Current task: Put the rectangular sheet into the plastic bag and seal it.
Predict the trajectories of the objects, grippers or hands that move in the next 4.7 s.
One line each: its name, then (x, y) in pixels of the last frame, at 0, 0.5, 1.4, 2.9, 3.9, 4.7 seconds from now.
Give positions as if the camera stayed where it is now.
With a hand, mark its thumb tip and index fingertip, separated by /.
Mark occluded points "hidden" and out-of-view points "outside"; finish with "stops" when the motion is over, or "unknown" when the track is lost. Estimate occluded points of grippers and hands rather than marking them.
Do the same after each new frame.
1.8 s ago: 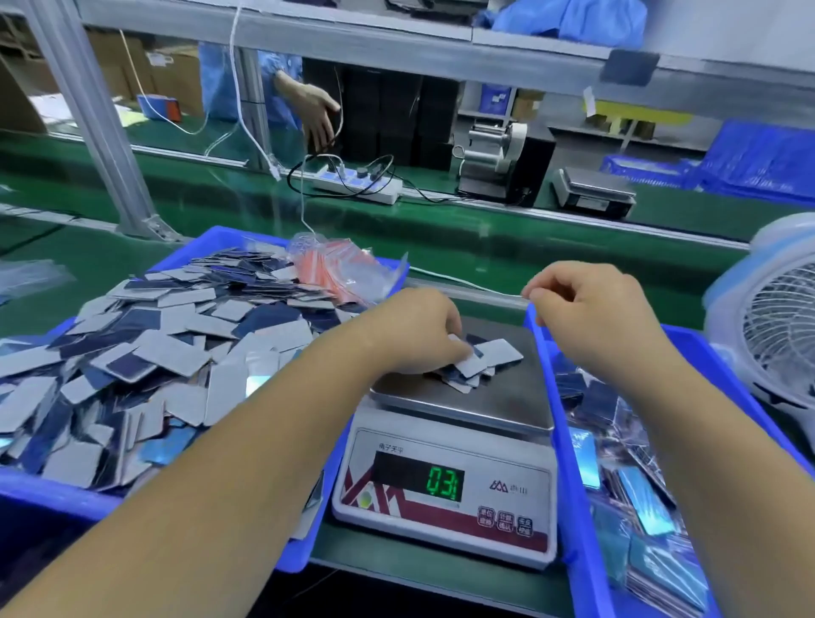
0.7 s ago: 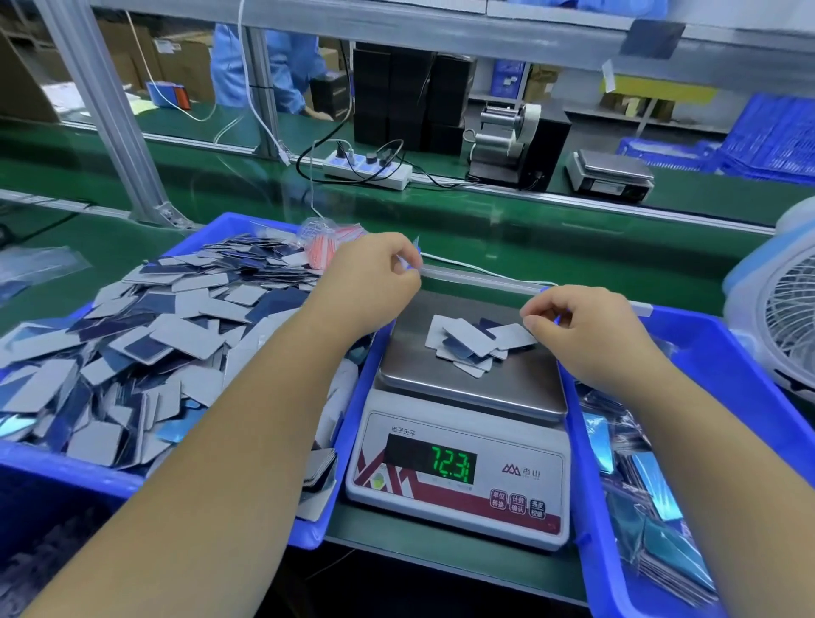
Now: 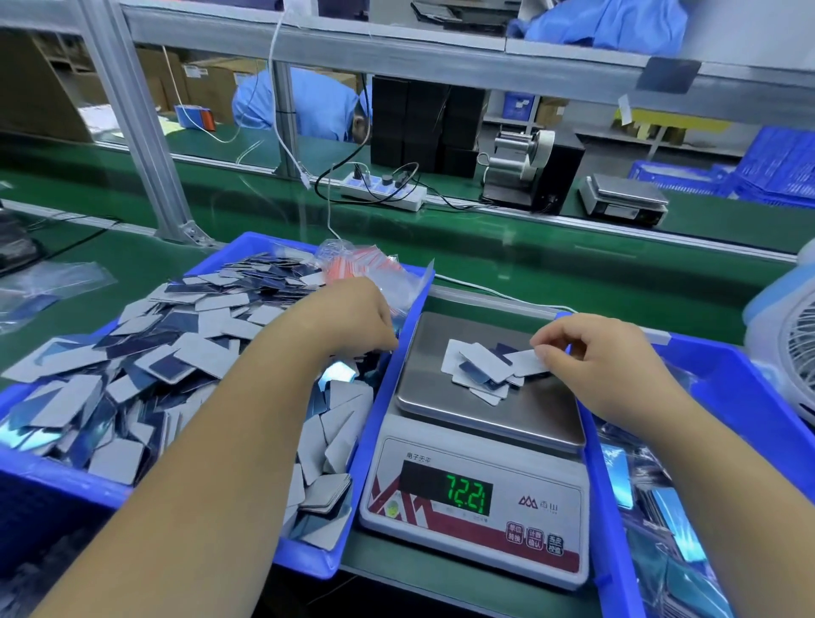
stack of blue and grey rectangular sheets: (488, 368) (488, 368) (488, 368) (495, 370) (501, 359) (502, 365)
left hand: (388, 341)/(368, 346) (510, 332)/(509, 339) (481, 345)/(468, 321) (461, 401)/(427, 374) (480, 388)/(485, 370) (482, 394)/(490, 344)
right hand: (539, 347)/(532, 354) (547, 342)/(542, 351) (527, 349)/(525, 343) (483, 384)/(514, 369) (489, 385)/(517, 367) (507, 400)/(490, 366)

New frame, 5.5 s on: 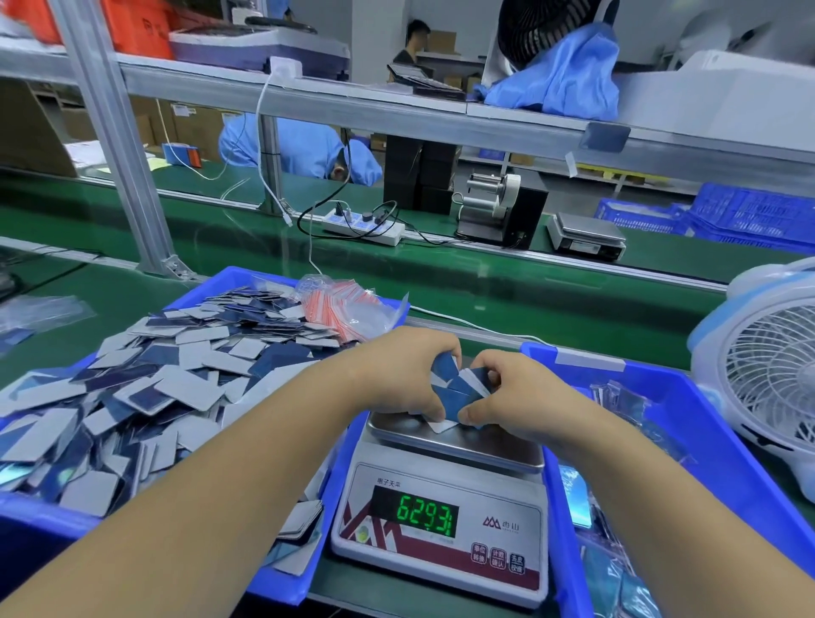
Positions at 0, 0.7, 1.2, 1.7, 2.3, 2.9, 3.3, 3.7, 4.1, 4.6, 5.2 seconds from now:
stack of blue and grey rectangular sheets: (456, 387) (467, 367) (475, 404) (480, 374) (472, 379) (479, 383) (480, 389) (483, 388) (479, 387) (483, 390) (474, 394)
left hand: (441, 417)/(453, 374) (459, 400)/(471, 355) (451, 422)/(451, 388) (452, 383)/(482, 348) (443, 391)/(489, 327) (459, 387)/(478, 344) (460, 387)/(470, 378) (457, 392)/(477, 358) (460, 388)/(476, 370) (458, 382)/(479, 362) (437, 391)/(475, 366)
right hand: (460, 419)/(468, 394) (476, 398)/(469, 371) (469, 422)/(465, 406) (480, 392)/(480, 358) (462, 403)/(460, 370) (464, 395)/(466, 369) (497, 372)/(496, 364) (490, 356)/(497, 348) (482, 353)/(491, 396) (515, 404)/(504, 381) (494, 405)/(497, 402)

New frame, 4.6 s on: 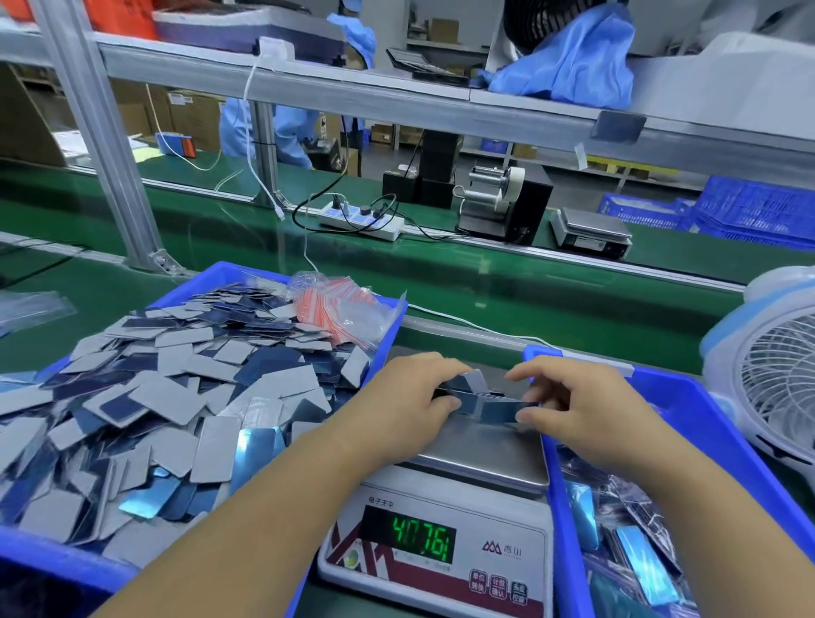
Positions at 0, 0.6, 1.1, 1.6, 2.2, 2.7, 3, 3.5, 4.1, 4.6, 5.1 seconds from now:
stack of blue and grey rectangular sheets: (484, 400) (474, 404) (478, 397) (474, 389) (469, 396) (475, 397) (474, 393) (475, 388) (467, 399) (503, 350) (529, 335)
left hand: (457, 391)/(481, 369) (435, 401)/(476, 373) (452, 411)/(484, 338) (451, 390)/(479, 362) (443, 394)/(475, 338) (448, 418)/(457, 345) (463, 415)/(457, 340) (419, 363)/(433, 331) (331, 292)/(345, 302) (465, 332)/(468, 327) (483, 315)/(495, 359)
right hand: (519, 415)/(508, 391) (496, 416)/(499, 413) (461, 412)/(462, 367) (498, 377)/(493, 379) (493, 411)/(447, 369) (462, 401)/(444, 365) (466, 400)/(449, 359) (470, 395)/(458, 376) (462, 403)/(451, 382) (499, 359)/(494, 336) (514, 346)/(514, 322)

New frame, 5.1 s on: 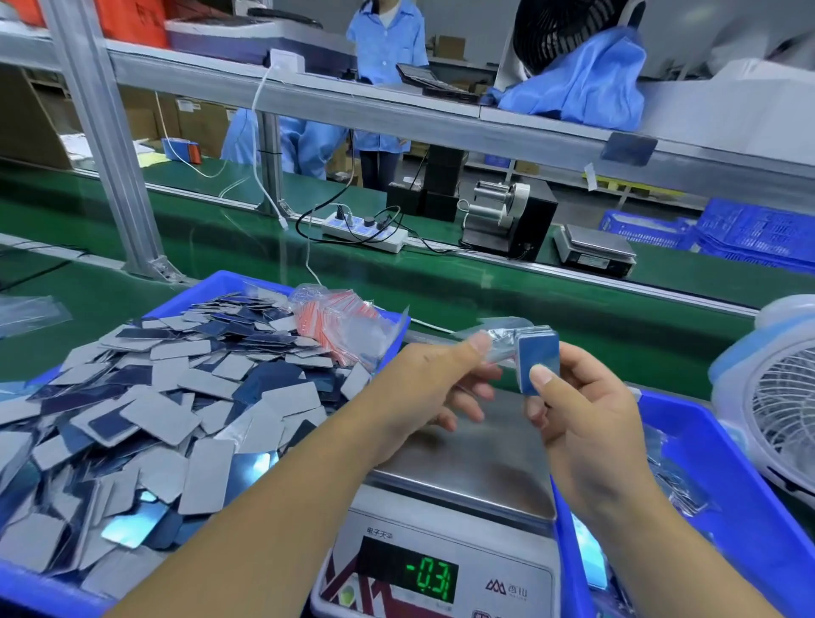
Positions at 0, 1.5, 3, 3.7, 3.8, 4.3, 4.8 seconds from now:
stack of blue and grey rectangular sheets: (539, 361) (489, 429) (509, 378) (491, 400) (494, 394) (480, 357) (478, 372)
small clear zip bag: (497, 340) (412, 333) (456, 353) (457, 341) (464, 344) (459, 339) (478, 361)
left hand: (492, 339)/(503, 384) (465, 352)/(424, 376) (488, 383)/(500, 369) (495, 374)/(503, 372) (497, 382)/(508, 374) (504, 378)/(477, 390) (516, 400)/(522, 375)
right hand: (522, 371)/(524, 347) (484, 435)/(477, 421) (499, 389)/(507, 366) (488, 411)/(477, 385) (489, 409)/(480, 384) (499, 392)/(500, 388) (514, 379)/(510, 376)

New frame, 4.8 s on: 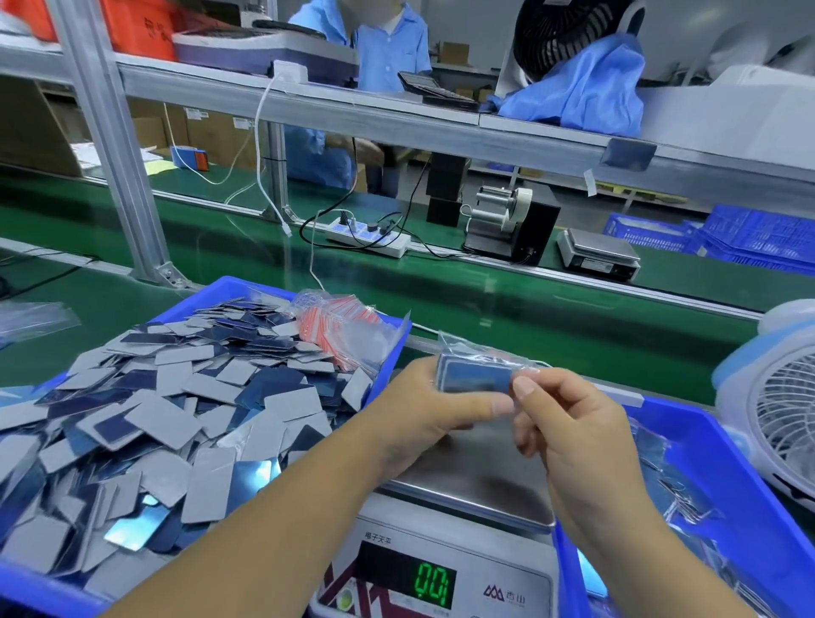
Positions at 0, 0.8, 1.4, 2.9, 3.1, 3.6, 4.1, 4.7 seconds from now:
stack of blue and grey rectangular sheets: (476, 377) (489, 421) (481, 436) (610, 492) (611, 495) hidden hidden (632, 495)
small clear zip bag: (476, 367) (490, 409) (481, 423) (613, 479) (613, 483) hidden hidden (632, 492)
left hand: (513, 406)/(520, 381) (485, 385)/(480, 382) (491, 398)/(486, 398) (606, 441)/(602, 443) (602, 455)/(604, 459) (458, 388)/(466, 400) (319, 397)/(312, 382) (357, 373)/(355, 370)
right hand: (513, 384)/(508, 382) (521, 388)/(540, 372) (499, 398)/(517, 386) (652, 464)/(637, 452) (641, 465)/(634, 454) (484, 408)/(466, 398) (430, 428)/(420, 436) (635, 530)/(637, 480)

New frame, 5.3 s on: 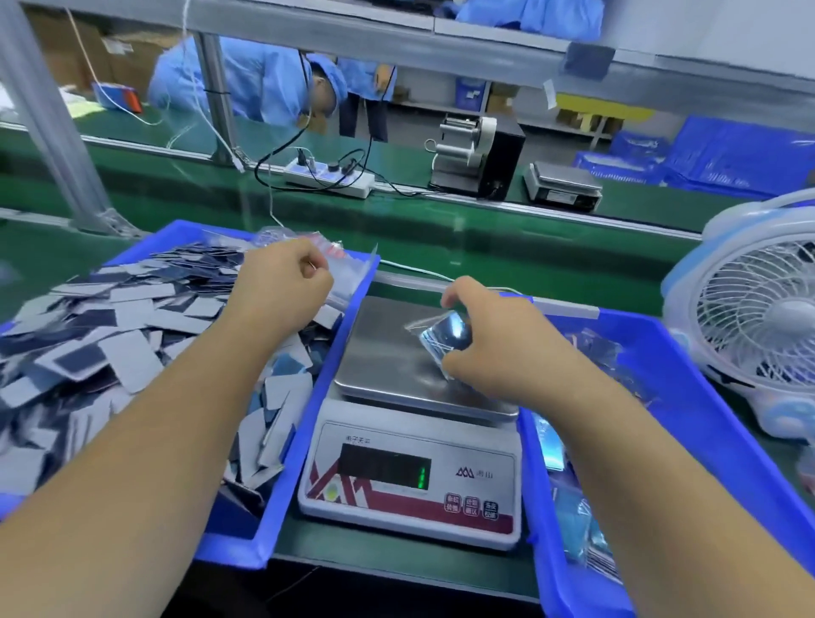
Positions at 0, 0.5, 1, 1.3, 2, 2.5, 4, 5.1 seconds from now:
stack of blue and grey rectangular sheets: (447, 339) (428, 351) (428, 351) (427, 345) (594, 372) hidden hidden hidden
small clear zip bag: (442, 336) (423, 350) (423, 350) (421, 344) (592, 368) hidden hidden hidden
loose handful of blue and grey rectangular sheets: hidden hidden hidden hidden hidden hidden (275, 263) (296, 234)
left hand: (313, 271)/(327, 272) (326, 267)/(334, 278) (323, 270)/(334, 281) (332, 272)/(342, 284) (333, 282)/(345, 294) (323, 320)/(318, 291) (262, 254)/(239, 255) (280, 225)/(287, 221)
right hand: (447, 355)/(441, 308) (458, 327)/(456, 323) (456, 326)/(454, 323) (405, 348)/(424, 327) (594, 357)/(607, 369) (409, 327)/(429, 328) (409, 325)/(407, 340) (416, 314)/(412, 330)

